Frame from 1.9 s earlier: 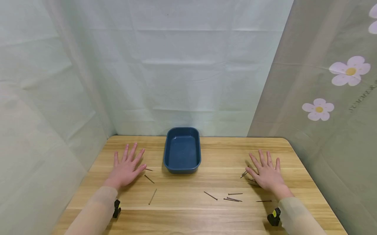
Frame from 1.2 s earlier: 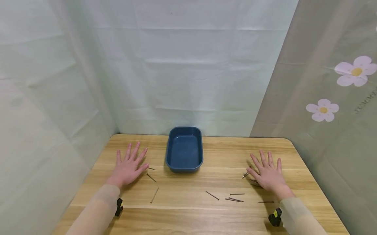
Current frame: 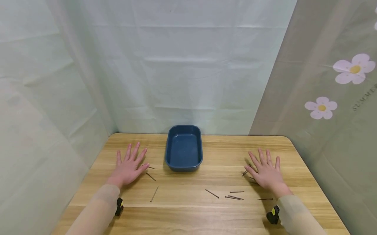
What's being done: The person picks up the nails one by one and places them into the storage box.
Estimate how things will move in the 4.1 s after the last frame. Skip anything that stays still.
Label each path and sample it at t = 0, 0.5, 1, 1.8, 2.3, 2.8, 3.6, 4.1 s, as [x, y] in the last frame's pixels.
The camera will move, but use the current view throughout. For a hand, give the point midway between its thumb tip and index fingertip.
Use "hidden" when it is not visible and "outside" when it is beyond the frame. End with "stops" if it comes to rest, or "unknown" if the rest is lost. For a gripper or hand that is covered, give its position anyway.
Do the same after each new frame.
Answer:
blue plastic storage box: [184, 148] [184, 148] [184, 148] [184, 148] [184, 148] [191, 150] stops
left hand: [140, 157] [145, 156] [150, 152] [159, 149] [161, 153] [168, 161] [170, 132] [171, 133]
right hand: [242, 160] [242, 157] [241, 158] [232, 158] [228, 158] [229, 157] [228, 156] [217, 157]

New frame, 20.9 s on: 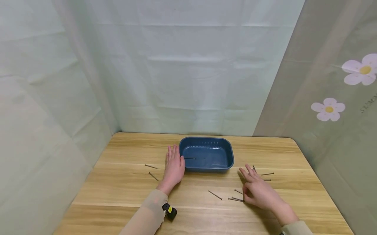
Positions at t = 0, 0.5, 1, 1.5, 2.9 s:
thin dark metal nail: [240, 192] [242, 189] [240, 175] [214, 162] [192, 157]
right hand: [240, 197] [243, 194] [240, 181] [212, 166] [192, 157]

